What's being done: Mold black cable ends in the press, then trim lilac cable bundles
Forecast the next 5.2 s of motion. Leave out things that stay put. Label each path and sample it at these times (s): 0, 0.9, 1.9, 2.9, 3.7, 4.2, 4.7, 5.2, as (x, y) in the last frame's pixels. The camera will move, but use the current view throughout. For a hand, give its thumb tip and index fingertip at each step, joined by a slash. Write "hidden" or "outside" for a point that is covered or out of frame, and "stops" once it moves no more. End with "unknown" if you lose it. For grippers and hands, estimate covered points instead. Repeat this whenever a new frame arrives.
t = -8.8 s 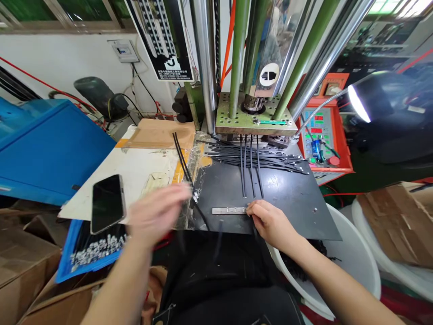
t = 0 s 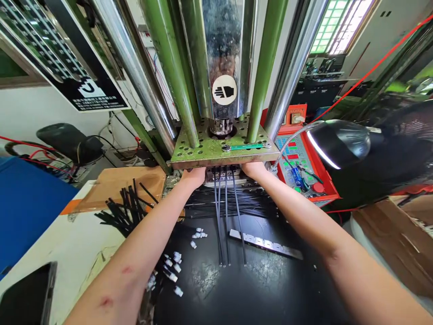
small bunch of black cables: hidden hidden hidden hidden (194, 283) (204, 298) (184, 312) (201, 307)
large bundle of black cables with white connectors: (132, 217) (132, 217) (132, 217) (135, 235) (132, 252) stops
right hand: (237, 157)/(233, 154) (232, 194)/(231, 182) unknown

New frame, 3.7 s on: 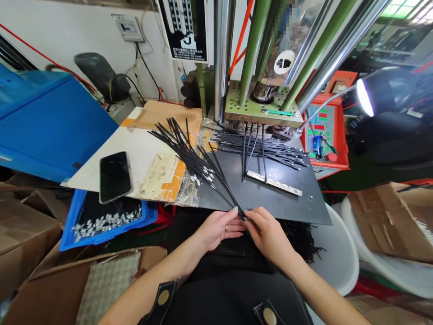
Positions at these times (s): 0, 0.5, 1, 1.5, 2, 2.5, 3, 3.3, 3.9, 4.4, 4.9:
slotted metal fixture bar: (274, 183) (274, 183) (274, 183) (274, 183) (274, 183) (274, 183) (270, 181) (255, 184) (255, 190) stops
blue cable bundle: hidden hidden outside (75, 122) (146, 157) (146, 150) (139, 149) stops
small bunch of black cables: (223, 182) (228, 191) (219, 189) (227, 195) (227, 195) (227, 195) (227, 195) (226, 189) (223, 191) stops
left hand: (239, 208)/(243, 218) (183, 255)/(197, 226) unknown
right hand: (249, 221)/(244, 215) (246, 236)/(237, 221) (240, 242)/(232, 217) (259, 211)/(257, 199) (255, 207)/(253, 198) (256, 206)/(254, 198) (286, 187)/(285, 180) (271, 193)/(268, 185) (252, 226)/(241, 220) (245, 241)/(235, 231) (254, 218)/(253, 218)

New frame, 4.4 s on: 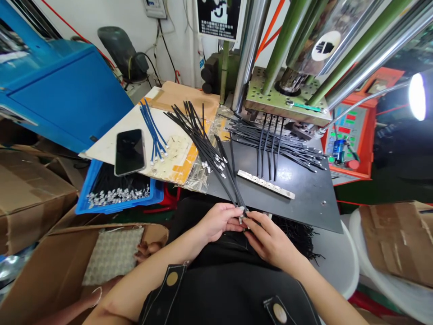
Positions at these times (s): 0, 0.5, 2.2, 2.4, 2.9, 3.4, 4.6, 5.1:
slotted metal fixture bar: (266, 184) (266, 184) (257, 180) (266, 184) (266, 183) (260, 186) hidden hidden
small bunch of black cables: (230, 179) (232, 179) (240, 190) (253, 200) (260, 203) (251, 205) hidden hidden
left hand: (248, 209)/(244, 215) (247, 208)/(245, 213) (239, 166)/(246, 168) (258, 178)/(266, 182) (259, 179)/(264, 184) (255, 178)/(257, 178) unknown
right hand: (249, 233)/(241, 221) (262, 211)/(261, 211) (279, 188)/(268, 186) (284, 187)/(277, 186) (283, 187)/(274, 188) (281, 190)/(279, 184) unknown

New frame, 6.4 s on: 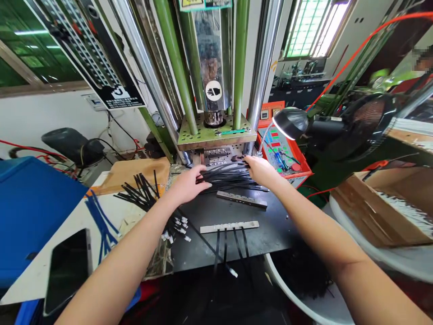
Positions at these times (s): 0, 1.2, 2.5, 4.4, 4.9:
slotted metal fixture bar: (229, 227) (220, 162) (220, 156) hidden hidden
small bunch of black cables: (229, 251) (222, 194) (225, 189) stops
left hand: (209, 187)/(207, 175) (203, 161)/(205, 155) (191, 265)/(190, 281) (150, 282)/(163, 266) unknown
right hand: (248, 171)/(241, 165) (228, 146)/(225, 143) (279, 245)/(278, 244) unknown

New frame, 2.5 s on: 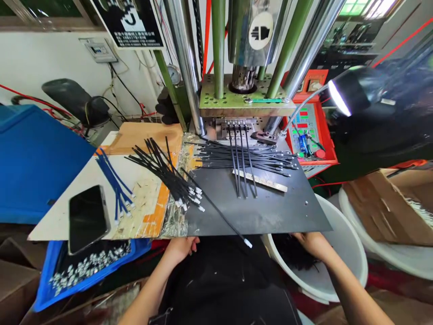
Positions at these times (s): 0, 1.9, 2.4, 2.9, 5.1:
slotted metal fixture bar: (260, 181) hidden (250, 177) (252, 203) (223, 217)
left hand: (198, 230)/(197, 243) (167, 242)/(180, 230) unknown

